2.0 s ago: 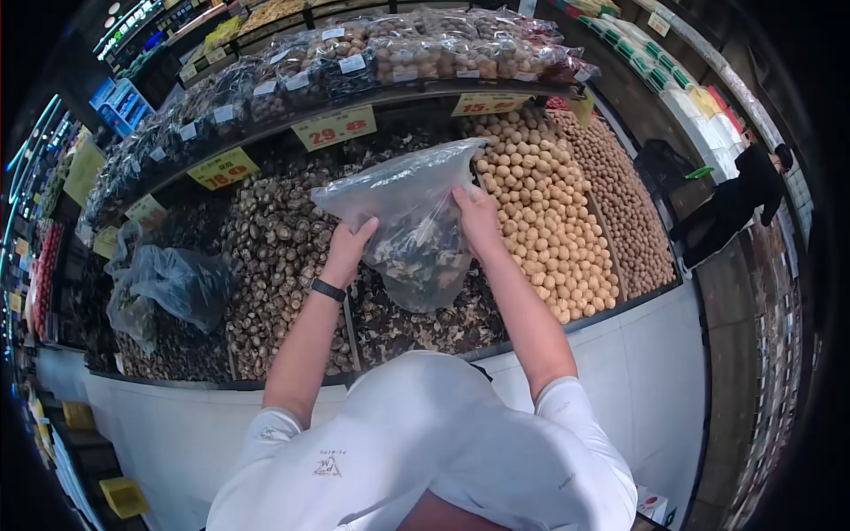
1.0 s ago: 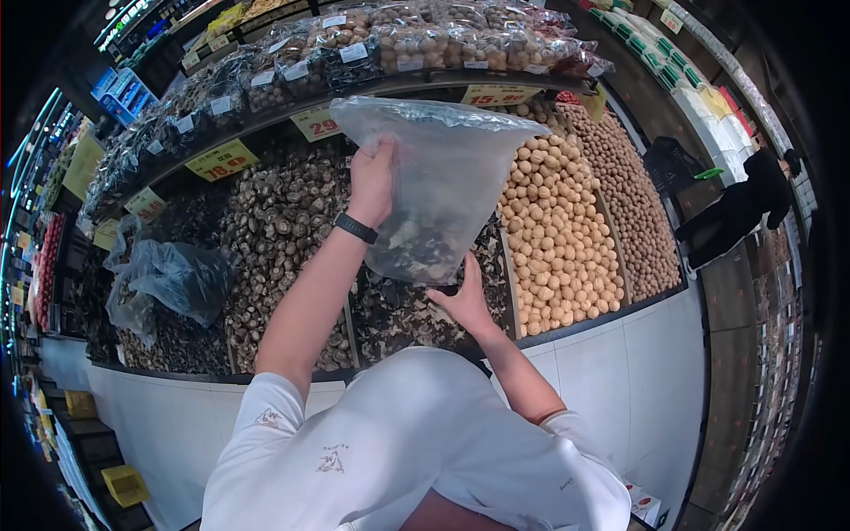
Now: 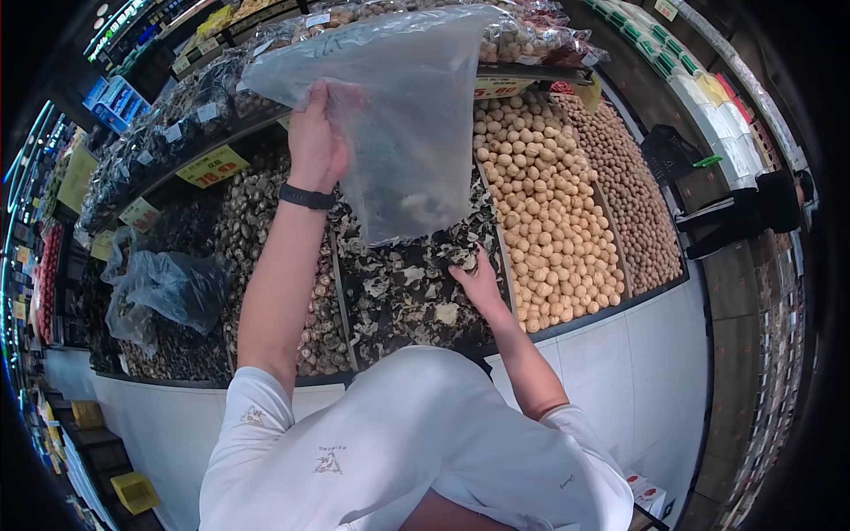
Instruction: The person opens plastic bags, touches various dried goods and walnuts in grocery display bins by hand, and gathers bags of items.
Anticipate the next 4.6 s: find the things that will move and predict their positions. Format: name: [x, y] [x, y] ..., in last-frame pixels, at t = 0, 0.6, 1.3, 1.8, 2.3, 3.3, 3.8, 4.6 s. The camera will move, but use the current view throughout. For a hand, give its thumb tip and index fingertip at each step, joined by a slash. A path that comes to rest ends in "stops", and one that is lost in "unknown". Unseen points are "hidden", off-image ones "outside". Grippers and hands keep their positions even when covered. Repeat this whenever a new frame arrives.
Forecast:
clear plastic bag for dried black fungus: [396, 117] [276, 224] [305, 297] [308, 300] [306, 305] [306, 321] [300, 330] [295, 316]
left hand: [320, 85]/[338, 83] [204, 222]/[211, 208] [240, 279]/[247, 264] [245, 281]/[251, 266] [240, 285]/[247, 272] [239, 303]/[248, 291] [234, 318]/[243, 305] [242, 304]/[252, 292]
right hand: [452, 268]/[471, 241] [455, 284]/[479, 246] [443, 298]/[442, 275] [435, 263]/[437, 229] [450, 268]/[463, 235] [486, 235]/[505, 214] [478, 231]/[492, 208] [369, 338]/[374, 275]

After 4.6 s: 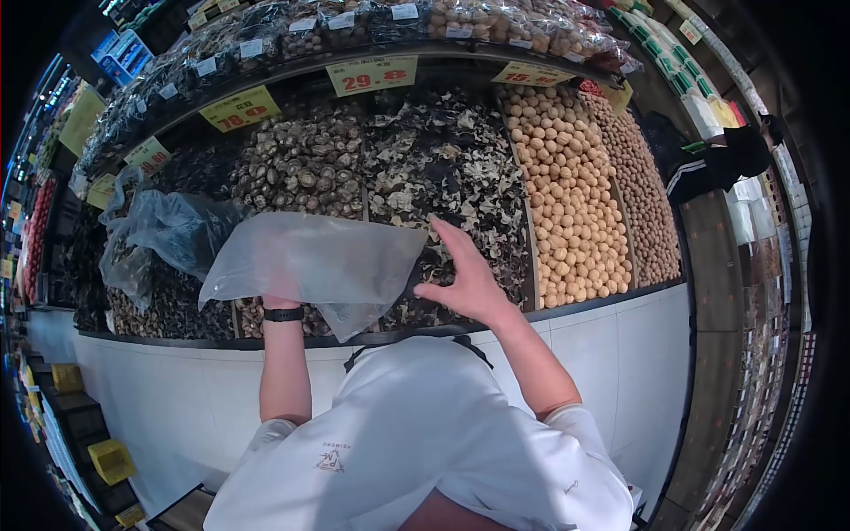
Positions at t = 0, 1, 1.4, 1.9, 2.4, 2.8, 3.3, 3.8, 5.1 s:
clear plastic bag for dried black fungus: [321, 268] [327, 337] [332, 379] [236, 415] [194, 451] [162, 430] [139, 403] [121, 384] [115, 318]
left hand: [263, 251]/[275, 240] [251, 350]/[261, 338] [366, 413]/[315, 363] [263, 438]/[240, 406] [202, 454]/[193, 438] [153, 429]/[156, 420] [134, 400]/[134, 394] [109, 389]/[113, 382] [95, 332]/[97, 332]
right hand: [423, 288]/[438, 223] [363, 320]/[367, 312] [331, 394]/[319, 379] [216, 421]/[209, 413] [178, 454]/[169, 448] [153, 421]/[149, 421] [138, 409]/[132, 396] [120, 383]/[119, 379] [112, 328]/[111, 323]

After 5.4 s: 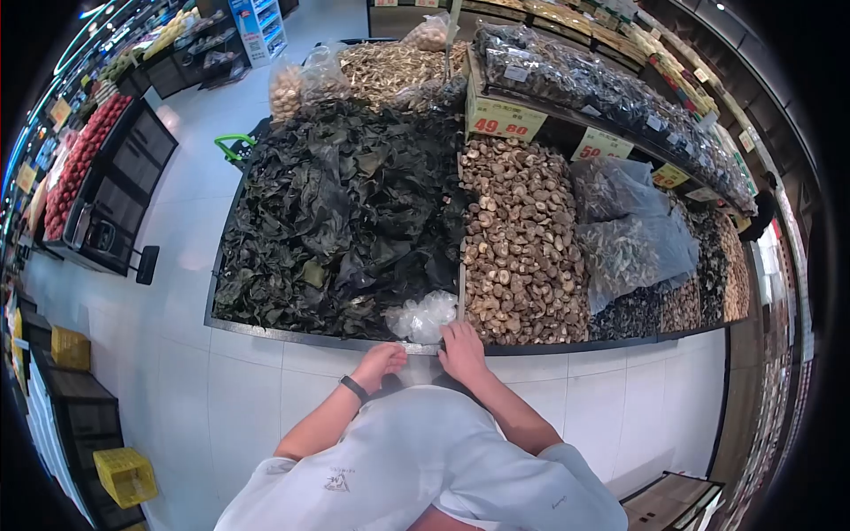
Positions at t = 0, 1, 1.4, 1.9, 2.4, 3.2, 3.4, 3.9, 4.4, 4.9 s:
clear plastic bag for dark dried seaweed: [679, 252] [679, 252] [679, 252] [679, 252] [679, 252] [679, 252] [679, 252] [679, 252] [679, 249] [706, 243]
left hand: [398, 347]/[404, 350] [409, 357]/[417, 359] [456, 348]/[462, 352] [498, 346]/[500, 350] [514, 355]/[517, 361] [622, 372]/[620, 376] [632, 361]/[630, 365] [649, 326]/[648, 330] [641, 329]/[640, 331] [647, 354]/[646, 353]
right hand: [442, 351]/[445, 329] [437, 359]/[439, 332] [485, 364]/[488, 344] [538, 367]/[540, 358] [560, 374]/[561, 369] [639, 392]/[637, 388] [645, 385]/[643, 382] [694, 311]/[697, 304] [689, 248]/[690, 244] [726, 225]/[719, 231]

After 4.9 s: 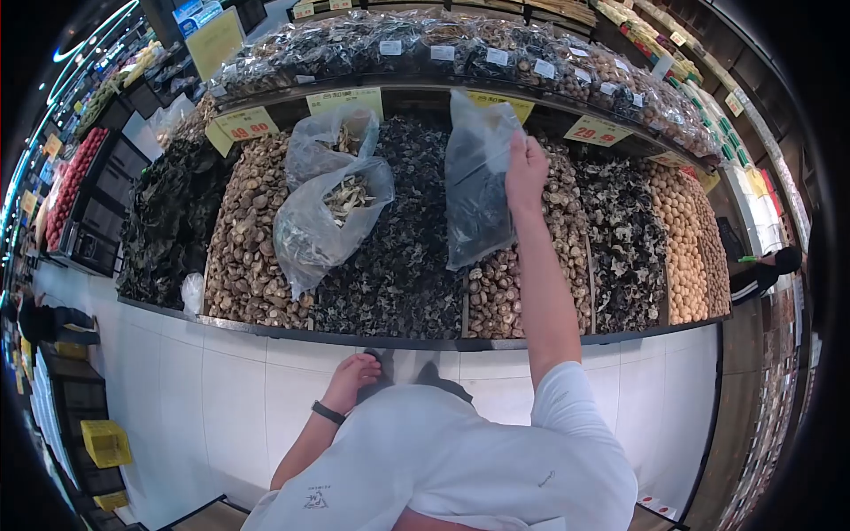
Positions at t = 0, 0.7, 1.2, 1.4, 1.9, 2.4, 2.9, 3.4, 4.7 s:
clear plastic bag for dark dried seaweed: [481, 183] [256, 348] [166, 421] [162, 425] [120, 388] [97, 354] [86, 332] [79, 278] [120, 145]
left hand: [366, 362]/[373, 360] [261, 380]/[279, 372] [173, 422]/[180, 409] [168, 426]/[174, 414] [123, 396]/[127, 385] [99, 361]/[102, 352] [90, 339]/[95, 334] [77, 282]/[83, 280] [116, 154]/[120, 154]
right hand: [517, 136]/[510, 154] [223, 347]/[233, 345] [142, 434]/[130, 409] [136, 429]/[122, 409] [99, 384]/[89, 379] [79, 348]/[73, 349] [66, 321]/[63, 320] [65, 275]/[63, 271] [116, 128]/[116, 131]

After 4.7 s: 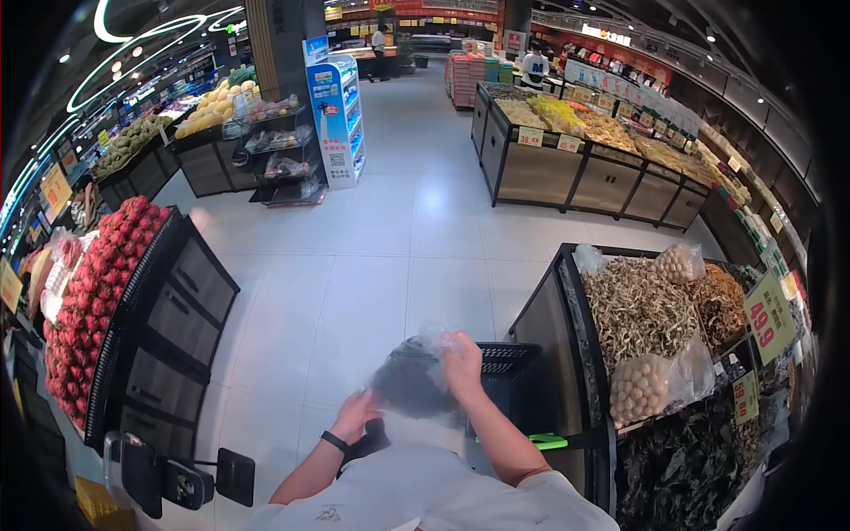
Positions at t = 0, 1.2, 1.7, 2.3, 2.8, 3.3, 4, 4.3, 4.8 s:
clear plastic bag for dark dried seaweed: [417, 378] [516, 183] [566, 177] [624, 188] [666, 193] [696, 202] [738, 239] [749, 258] [751, 258]
left hand: [369, 389]/[378, 388] [482, 181]/[486, 188] [541, 169]/[544, 176] [613, 171]/[607, 175] [661, 175]/[658, 177] [698, 187]/[695, 187] [748, 222]/[745, 223] [760, 246]/[757, 246] [762, 258]/[759, 259]
right hand: [444, 337]/[444, 350] [539, 168]/[535, 171] [594, 173]/[589, 175] [648, 201]/[647, 202] [684, 210]/[683, 212] [706, 220]/[705, 220] [741, 261]/[740, 261] [744, 269]/[743, 279] [756, 260]/[757, 264]

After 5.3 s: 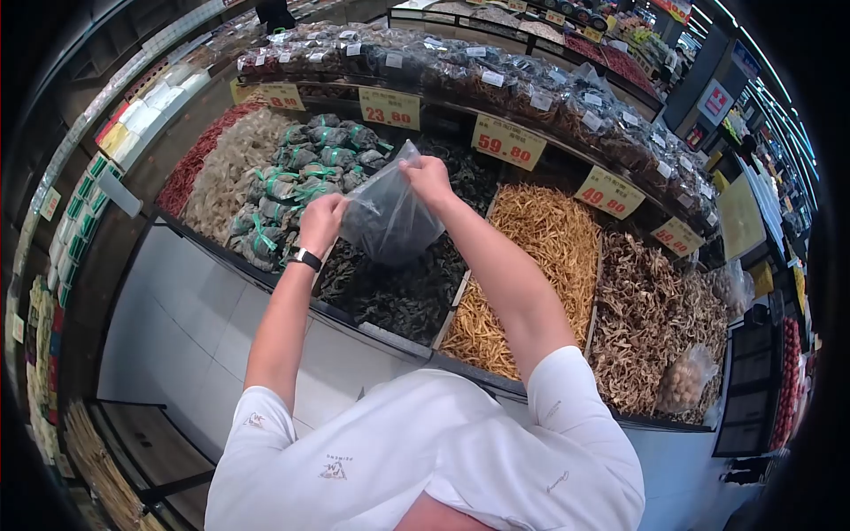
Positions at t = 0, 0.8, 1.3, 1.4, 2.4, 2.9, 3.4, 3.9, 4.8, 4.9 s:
clear plastic bag for dark dried seaweed: [393, 216] [396, 184] [414, 155] [424, 159] [489, 167] [527, 207] [554, 263] [569, 314] [617, 381] [620, 388]
left hand: [347, 200]/[343, 203] [361, 193]/[339, 176] [391, 237]/[368, 213] [394, 240]/[373, 216] [399, 225]/[370, 200] [396, 235]/[376, 204] [408, 241]/[381, 212] [407, 248]/[385, 216] [456, 283]/[463, 272] [452, 287]/[461, 273]
right hand: [401, 165]/[406, 170] [408, 157]/[411, 157] [438, 133]/[435, 132] [452, 137]/[449, 137] [530, 160]/[529, 157] [571, 203]/[567, 199] [600, 267]/[594, 259] [612, 321]/[606, 313] [647, 397]/[644, 390] [648, 398]/[644, 392]

